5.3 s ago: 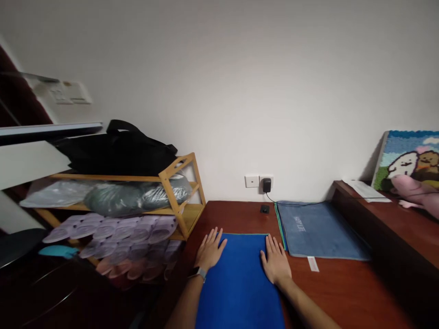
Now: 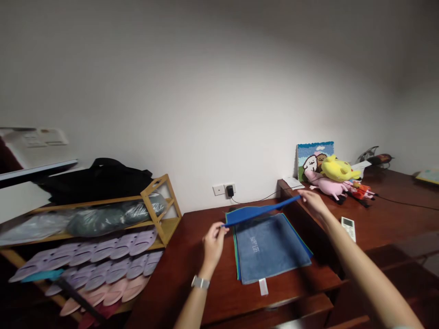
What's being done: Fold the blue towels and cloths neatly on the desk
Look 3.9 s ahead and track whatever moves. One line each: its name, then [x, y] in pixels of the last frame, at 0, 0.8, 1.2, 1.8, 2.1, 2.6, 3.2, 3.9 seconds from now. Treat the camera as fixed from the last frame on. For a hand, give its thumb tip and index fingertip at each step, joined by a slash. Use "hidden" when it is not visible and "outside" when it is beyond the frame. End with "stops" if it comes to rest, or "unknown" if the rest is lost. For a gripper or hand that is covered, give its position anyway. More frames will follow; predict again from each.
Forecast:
blue towel with green trim: [259, 212] [267, 244] [267, 227] [263, 221] [266, 211] [268, 238] [268, 235] [267, 245]
left hand: [225, 228]/[225, 227] [238, 281]/[243, 281] [224, 239]/[226, 234] [227, 200]/[229, 200] [235, 227]/[237, 225] [239, 275]/[245, 270] [236, 266]/[241, 259] [249, 265]/[250, 255]

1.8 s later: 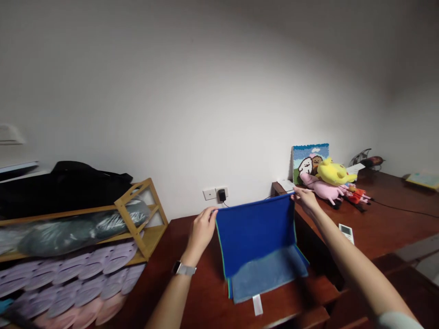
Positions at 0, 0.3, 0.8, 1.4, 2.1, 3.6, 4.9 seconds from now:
blue towel with green trim: [257, 233] [260, 220] [262, 248] [263, 245] [262, 255] [251, 283] [262, 299]
gray-blue cloth with white tag: [268, 272] [268, 272] [268, 272] [268, 272] [268, 272] [277, 286] outside
blue towel with green trim: [230, 287] [230, 287] hidden hidden hidden [214, 294] [214, 324]
left hand: [217, 211]/[219, 209] [226, 242]/[228, 238] [231, 294]/[237, 287] [227, 284]/[233, 275] [241, 281]/[243, 268] [229, 253]/[225, 243] outside
right hand: [291, 186]/[294, 189] [299, 205]/[298, 204] [306, 249]/[304, 250] [307, 242]/[305, 240] [292, 254]/[290, 246] [264, 243]/[264, 234] [309, 300]/[313, 300]

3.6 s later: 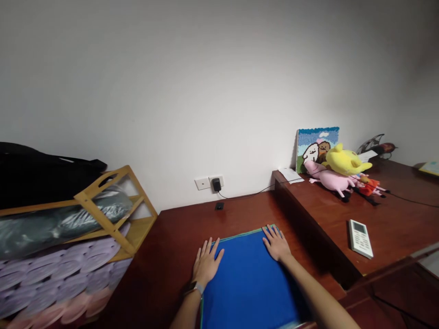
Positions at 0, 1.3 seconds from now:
blue towel with green trim: [248, 281] [261, 303]
blue towel with green trim: [204, 306] outside
left hand: [224, 249]/[220, 238] outside
right hand: [263, 238]/[263, 228] [314, 304]/[317, 302]

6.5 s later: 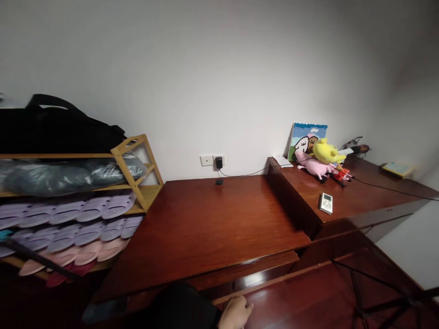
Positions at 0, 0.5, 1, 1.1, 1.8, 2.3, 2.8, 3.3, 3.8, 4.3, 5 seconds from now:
blue towel with green trim: hidden [291, 312] [286, 312] [287, 305] [280, 279] [291, 277] [278, 304] [268, 303] [272, 290] [251, 300] [176, 166]
gray-blue cloth with white tag: hidden hidden [285, 292] [283, 292] [281, 304] [281, 299] [275, 306] [279, 290] [268, 271] [253, 271] [156, 166]
blue towel with green trim: hidden hidden hidden hidden [269, 309] [271, 304] [266, 310] hidden hidden hidden [163, 183]
left hand: [251, 302]/[249, 312] [272, 301]/[268, 311] [281, 287]/[280, 288] [280, 288]/[277, 289] [268, 277]/[267, 278] [265, 272]/[266, 269] [271, 275]/[270, 276] [263, 272]/[262, 277] [268, 279]/[269, 273] [231, 255]/[244, 245] [157, 126]/[165, 121]

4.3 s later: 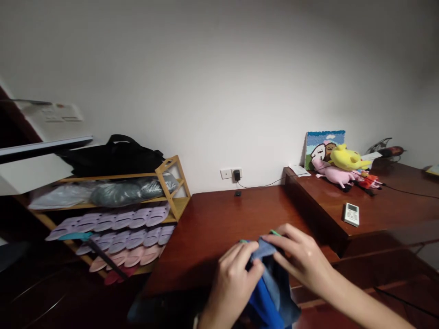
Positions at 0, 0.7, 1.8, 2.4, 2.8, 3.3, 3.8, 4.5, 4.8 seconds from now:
blue towel with green trim: [269, 297] [206, 182] [233, 181] [225, 217] [223, 235] [223, 247] [239, 258] [249, 259] [247, 257]
gray-blue cloth with white tag: [270, 272] [194, 185] [208, 205] [212, 203] stops
blue towel with green trim: hidden [194, 196] [189, 205] stops
left hand: [250, 257]/[262, 249] [189, 149]/[194, 144] [212, 215]/[211, 213] [218, 187]/[220, 186] [184, 194]/[184, 192] [144, 237]/[149, 237] [170, 222]/[160, 228] [203, 244]/[201, 235] [202, 238]/[200, 231]
right hand: [274, 252]/[262, 239] [198, 146]/[196, 138] [220, 137]/[217, 133] [221, 171]/[215, 169] [264, 202]/[258, 203] [314, 198]/[309, 191] [309, 200]/[304, 194] [274, 234]/[274, 226] [273, 228]/[273, 220]

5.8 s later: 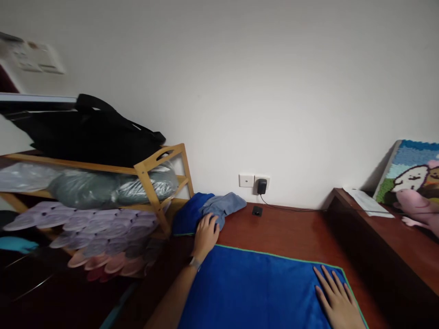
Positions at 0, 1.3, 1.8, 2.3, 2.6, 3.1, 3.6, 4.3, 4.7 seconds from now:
blue towel with green trim: [264, 292] [262, 325] stops
left hand: [217, 224]/[218, 217] [202, 259]/[200, 244] [217, 258]/[213, 242] [215, 254]/[212, 238] [215, 253]/[211, 238] [213, 258]/[212, 242] [199, 267]/[198, 249] stops
right hand: [316, 290]/[314, 270] [315, 271]/[313, 255] [262, 272]/[259, 253] [290, 263]/[291, 248] [320, 264]/[322, 250] [318, 263]/[320, 249] [320, 265]/[321, 250] [235, 265]/[239, 246] [317, 263]/[319, 249]

